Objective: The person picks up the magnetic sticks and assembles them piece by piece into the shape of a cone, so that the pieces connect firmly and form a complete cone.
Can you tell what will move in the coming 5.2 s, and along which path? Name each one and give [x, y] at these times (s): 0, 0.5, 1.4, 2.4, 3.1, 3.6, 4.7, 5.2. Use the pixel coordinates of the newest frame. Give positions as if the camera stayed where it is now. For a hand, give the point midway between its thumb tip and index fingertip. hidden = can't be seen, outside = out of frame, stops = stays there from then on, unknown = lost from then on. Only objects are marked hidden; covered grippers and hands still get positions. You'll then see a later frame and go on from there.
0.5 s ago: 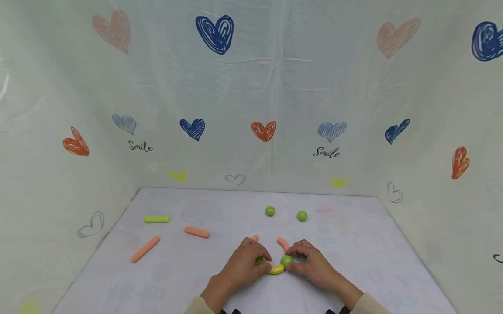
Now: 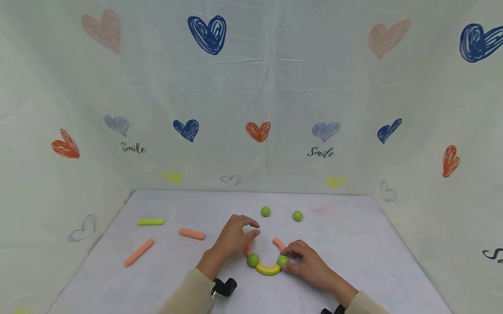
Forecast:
pink curved magnetic stick: [248, 249] [248, 249] [248, 249] [248, 249] [248, 249] [248, 249] [248, 249] [255, 258]
green magnetic ball: [266, 211] [266, 211] [267, 212] [261, 223] [259, 234] [265, 238] stops
left hand: [257, 233] [258, 214] [264, 214] [260, 225] [259, 237] [263, 240] [264, 242] [266, 244]
right hand: [278, 264] [278, 263] [279, 264] [279, 264] [279, 264] [279, 264] [278, 252] [278, 252]

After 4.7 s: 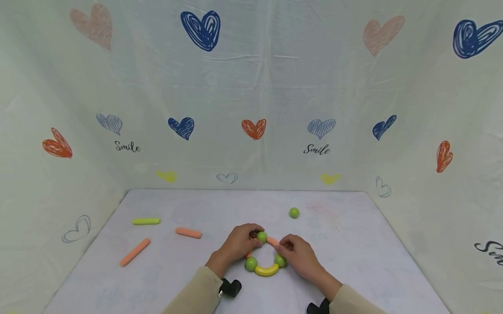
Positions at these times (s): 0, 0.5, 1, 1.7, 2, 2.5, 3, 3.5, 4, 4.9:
left hand: [261, 239] [263, 241] [262, 241] [257, 245] [255, 242] [245, 240] [208, 228] [187, 227] [195, 226] [193, 237]
right hand: [275, 249] [276, 249] [275, 247] [277, 262] [277, 259] stops

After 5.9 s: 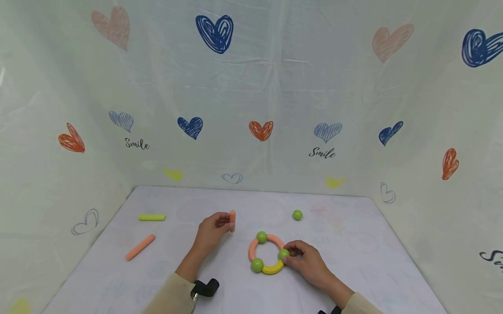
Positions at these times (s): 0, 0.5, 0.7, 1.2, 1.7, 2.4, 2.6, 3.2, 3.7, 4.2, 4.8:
yellow curved magnetic stick: [273, 270] [273, 270] [273, 270] [273, 270] [270, 270] [268, 271] [265, 271] [260, 267] stops
pink curved magnetic stick: [252, 249] [252, 249] [252, 249] [252, 249] [252, 251] [252, 250] [254, 244] [255, 239] stops
green magnetic ball: [284, 255] [284, 255] [284, 255] [284, 255] [283, 257] [281, 259] [279, 260] stops
green magnetic ball: [257, 265] [257, 265] [257, 265] [257, 265] [255, 263] [252, 261] [249, 260] [248, 254] stops
pink straight magnetic stick: [233, 221] [258, 222] [261, 223] [263, 226] [264, 226] [265, 225] [265, 225] [270, 223] stops
left hand: [229, 224] [256, 224] [260, 226] [262, 230] [262, 234] [256, 238] [251, 242] [228, 240] [180, 232] [142, 238] [136, 247]
right hand: [281, 257] [281, 257] [281, 257] [280, 257] [280, 258] [278, 261] [275, 262] stops

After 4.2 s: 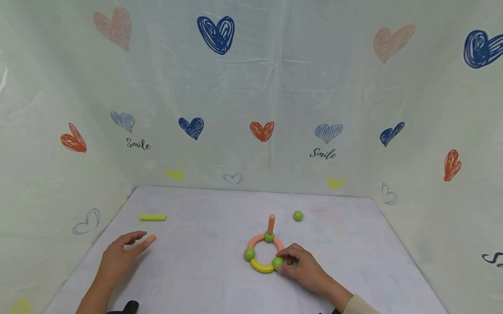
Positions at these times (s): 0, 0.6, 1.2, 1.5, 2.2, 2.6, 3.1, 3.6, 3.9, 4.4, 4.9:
pink straight magnetic stick: [144, 245] [145, 244] [161, 242] [168, 239] [180, 227] [193, 227] [222, 231] [244, 237] [250, 240] [251, 243] [250, 238]
left hand: [142, 238] [137, 247] [155, 244] [160, 241] [174, 231] [188, 230] [218, 235] [241, 241] [249, 243] [249, 252] [247, 249]

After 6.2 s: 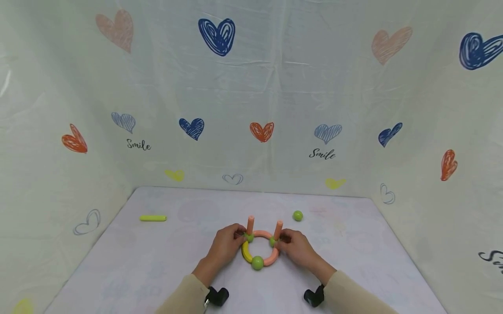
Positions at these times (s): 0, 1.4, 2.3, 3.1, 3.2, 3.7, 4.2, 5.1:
lime straight magnetic stick: [153, 218] [153, 218] [157, 218] [164, 220] [165, 220] [165, 219] [174, 217] [224, 232]
left hand: [243, 238] [209, 215] [153, 212] [157, 223] [156, 224] [156, 223] [168, 221] [222, 237]

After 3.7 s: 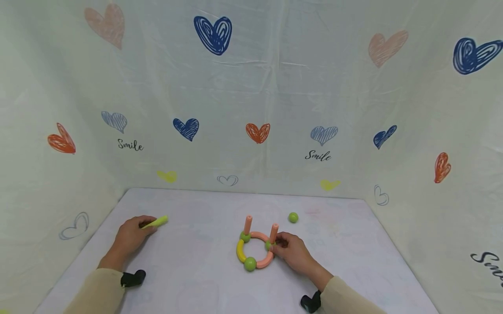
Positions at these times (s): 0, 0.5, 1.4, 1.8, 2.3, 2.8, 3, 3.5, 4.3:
yellow curved magnetic stick: [240, 250] [240, 250] [240, 250] [240, 250] [240, 244] [241, 238] [245, 237] stops
pink curved magnetic stick: [266, 261] [266, 261] [266, 261] [266, 261] [266, 261] [260, 264] [258, 267] [253, 268] [254, 268]
green magnetic ball: [250, 263] [250, 263] [250, 263] [250, 263] [250, 263] [246, 264] [243, 263] [241, 259] [241, 258]
green magnetic ball: [269, 246] [269, 246] [269, 248] [269, 248] [269, 248] [268, 251] [269, 254] [268, 261] [268, 260]
pink straight magnetic stick: [273, 233] [273, 233] [273, 233] [273, 233] [273, 233] [272, 238] [272, 243] [271, 248] [270, 248]
lime straight magnetic stick: [157, 222] [167, 220] [219, 235] [238, 245] [245, 248] [244, 248] [242, 248] stops
left hand: [149, 226] [161, 224] [216, 240] [236, 249] [244, 254] [243, 261] [241, 259] stops
right hand: [268, 246] [268, 246] [267, 248] [267, 249] [266, 249] [267, 251] [268, 257] [272, 256] [296, 215]

